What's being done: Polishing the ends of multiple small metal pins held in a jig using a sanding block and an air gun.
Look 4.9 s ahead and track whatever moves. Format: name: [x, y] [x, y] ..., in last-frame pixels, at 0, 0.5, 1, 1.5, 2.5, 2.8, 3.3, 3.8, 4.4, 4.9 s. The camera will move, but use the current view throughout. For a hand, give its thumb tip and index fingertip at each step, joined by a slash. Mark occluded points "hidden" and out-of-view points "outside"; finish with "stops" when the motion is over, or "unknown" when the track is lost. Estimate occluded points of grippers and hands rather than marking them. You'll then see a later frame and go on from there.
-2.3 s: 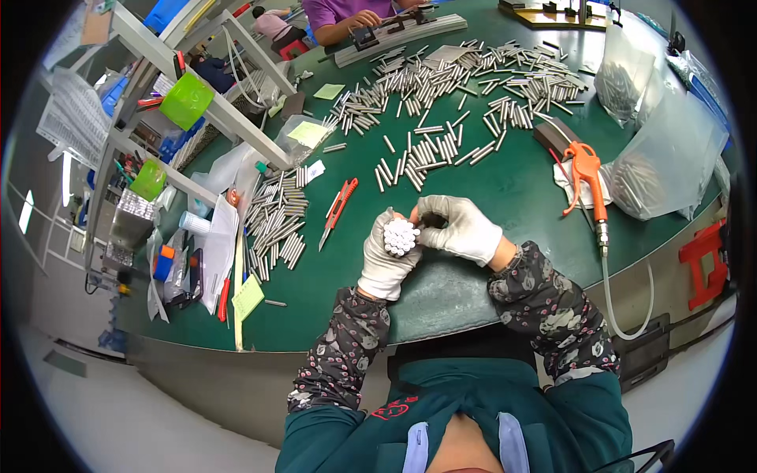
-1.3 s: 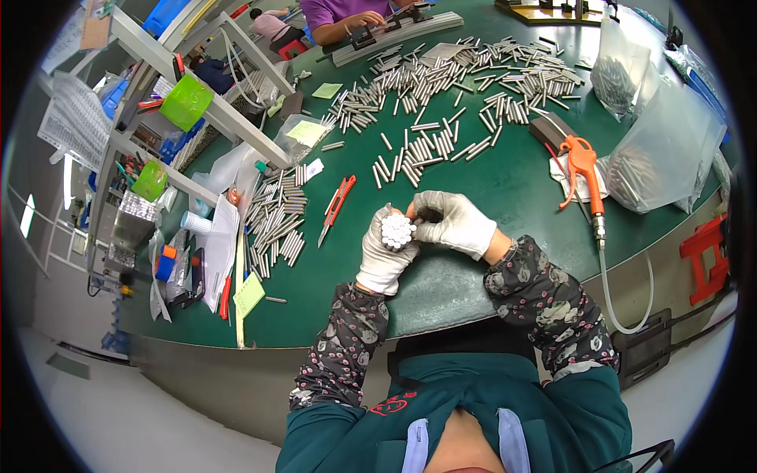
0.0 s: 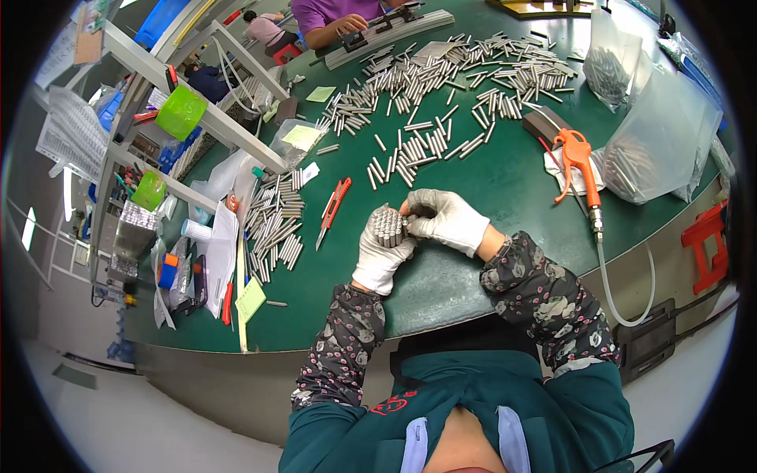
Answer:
left hand: [415, 242]/[399, 215] [412, 238]/[398, 218] [413, 245]/[394, 210] [413, 236]/[395, 213] [414, 238]/[395, 214] [416, 239]/[394, 212] [415, 241]/[391, 207] [413, 245]/[387, 202] [414, 240]/[397, 209] [417, 234]/[401, 213]
right hand: [406, 229]/[401, 216] [405, 229]/[398, 217] [403, 231]/[400, 218] [404, 233]/[406, 224] [403, 228]/[407, 219] [402, 228]/[406, 220] [409, 225]/[409, 216] [411, 230]/[408, 220] [412, 224]/[409, 217] [417, 216]/[416, 208]

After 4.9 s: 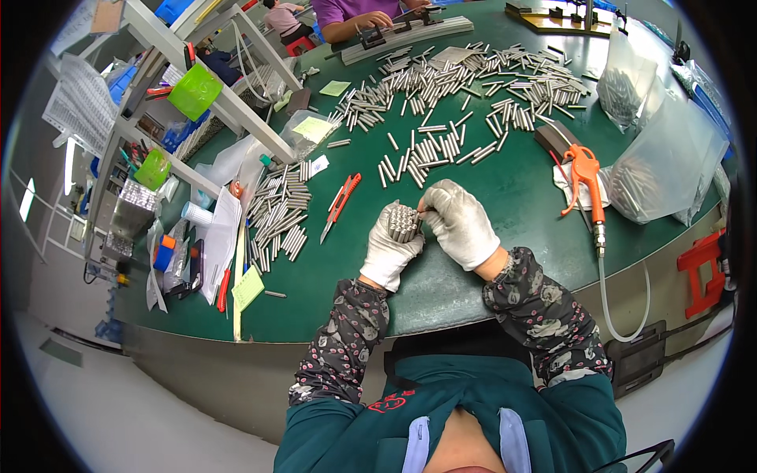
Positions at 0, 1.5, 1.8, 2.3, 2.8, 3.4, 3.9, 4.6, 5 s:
bundle of metal pins: [403, 223] [426, 210] [416, 213] [419, 211] [423, 209] [429, 208] [425, 207] [421, 206] [407, 217]
small metal pin: hidden hidden hidden hidden hidden hidden [325, 262] [301, 256] [301, 256]
left hand: [425, 235]/[410, 213] [436, 220]/[422, 197] [435, 216]/[422, 195] [435, 212]/[423, 196] [428, 209]/[428, 196] [440, 216]/[429, 199] [430, 210]/[421, 196] [434, 220]/[418, 192] [422, 232]/[401, 196]
right hand: [427, 217]/[428, 209] [404, 198]/[401, 194] [396, 215]/[403, 205] [399, 207]/[403, 200] [411, 207]/[414, 201] [415, 202]/[412, 193] [339, 243]/[338, 240] [429, 185]/[426, 181] [419, 216]/[414, 203]

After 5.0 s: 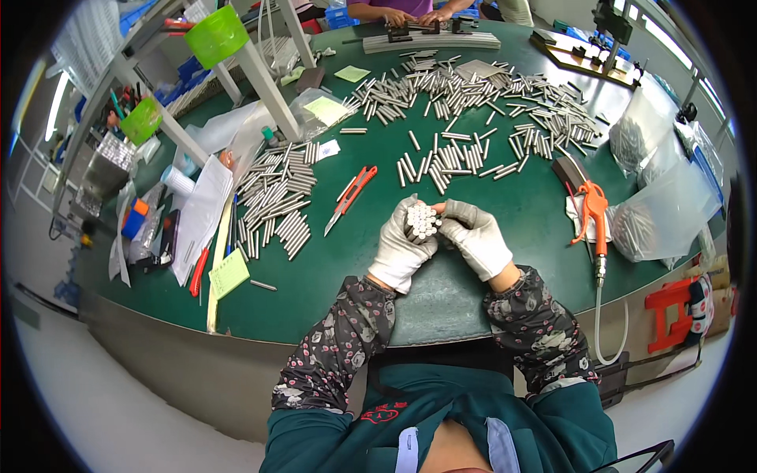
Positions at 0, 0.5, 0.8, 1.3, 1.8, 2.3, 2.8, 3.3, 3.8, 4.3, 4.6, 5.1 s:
left hand: [434, 239]/[419, 198] [423, 236]/[406, 199] [428, 237]/[412, 199] [429, 238]/[415, 202] [434, 237]/[421, 212] [435, 242]/[429, 209] [439, 239]/[433, 206] [441, 237]/[435, 210] [444, 238]/[438, 204] [444, 237]/[436, 205] [446, 235]/[433, 197] [444, 233]/[422, 191]
right hand: [439, 223]/[433, 209] [431, 229]/[424, 214] [433, 227]/[426, 212] [435, 224]/[426, 211] [437, 225]/[426, 214] [435, 218]/[434, 210] stops

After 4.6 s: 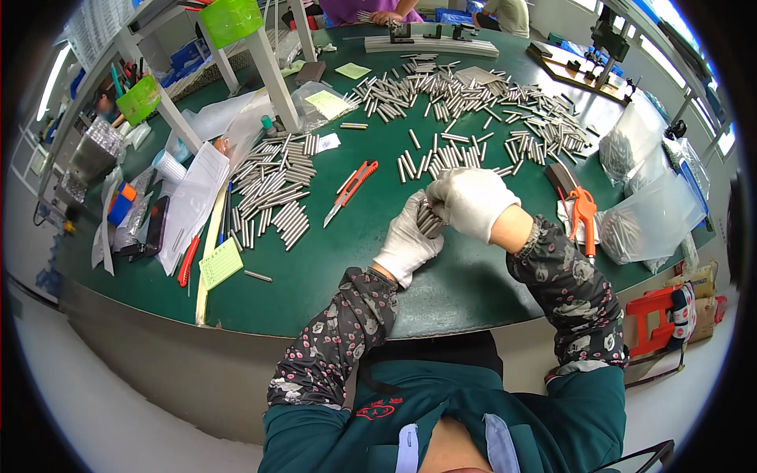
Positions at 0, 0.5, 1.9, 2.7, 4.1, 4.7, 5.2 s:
bundle of metal pins: [429, 219] [428, 216] hidden [414, 218] [413, 219] [401, 224] [401, 224]
small metal pin: hidden [428, 203] [303, 237] stops
left hand: [443, 231]/[431, 194] [440, 230]/[421, 188] [441, 221]/[430, 188] [429, 236]/[418, 196] [434, 239]/[417, 199] [427, 249]/[418, 204] [426, 254]/[420, 207]
right hand: [439, 208]/[438, 202] [437, 208]/[432, 201] [369, 202]/[362, 193] [440, 222]/[429, 205] [440, 221]/[426, 210] [429, 228]/[421, 215] [428, 231]/[420, 217]

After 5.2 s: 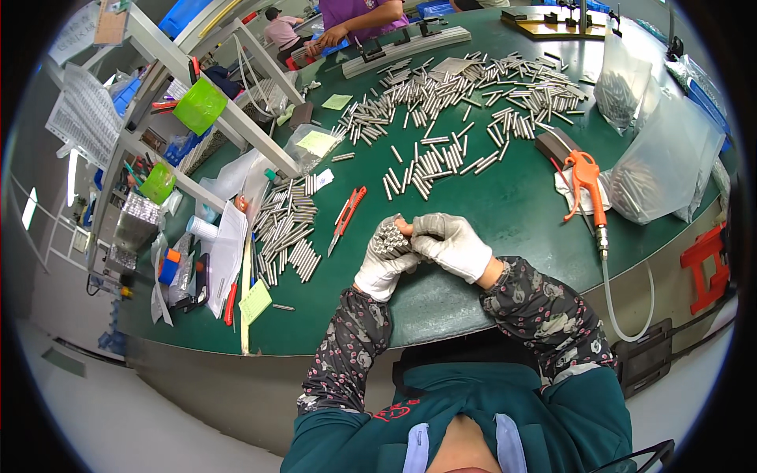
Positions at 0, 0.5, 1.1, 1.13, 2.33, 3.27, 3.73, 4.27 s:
bundle of metal pins: [389, 241] [404, 239] [412, 246] [412, 246] [409, 243] [406, 240] stops
left hand: [418, 264]/[405, 221] [423, 253]/[409, 218] [414, 241]/[408, 220] [414, 241]/[408, 220] [424, 253]/[410, 220] stops
right hand: [413, 243]/[405, 231] [422, 227]/[417, 225] [424, 229]/[419, 226] [424, 229]/[419, 226] [419, 229]/[418, 225] [418, 231]/[415, 228] [420, 229]/[417, 226] [422, 226]/[418, 224]

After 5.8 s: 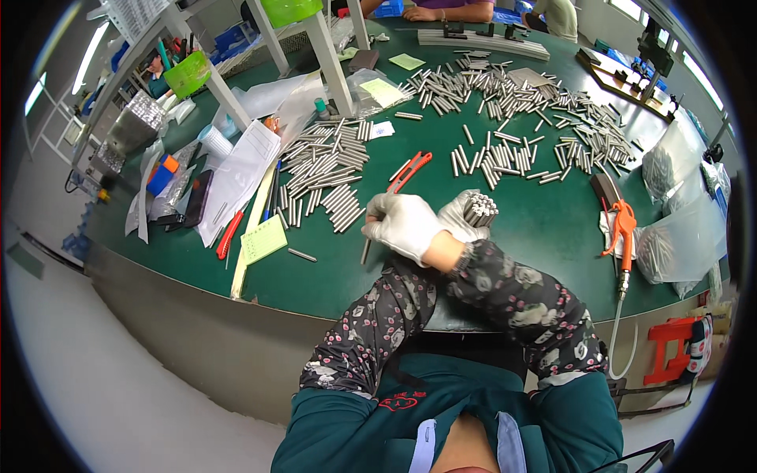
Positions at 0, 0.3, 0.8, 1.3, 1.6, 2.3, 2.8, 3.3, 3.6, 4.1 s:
bundle of metal pins: [480, 210] [482, 206] [466, 212] [460, 216] [458, 219] [455, 218] [455, 216] [457, 220] [462, 230] [464, 232]
small metal pin: [365, 251] [344, 233] stops
left hand: [492, 228]/[487, 195] [484, 228]/[478, 193] [478, 235]/[470, 195] [472, 238]/[467, 196] [474, 243]/[468, 198] [474, 245]/[468, 199] [476, 243]/[468, 198] [471, 240]/[466, 199] [466, 225]/[474, 203] [467, 226]/[478, 206]
right hand: [370, 226]/[374, 218] [406, 203]/[402, 197] [487, 209]/[479, 202] [481, 212]/[477, 203] [480, 215]/[475, 206] [478, 218]/[473, 208] [478, 216]/[474, 207] [480, 215]/[475, 207] [477, 218]/[477, 213] [473, 225]/[478, 216]

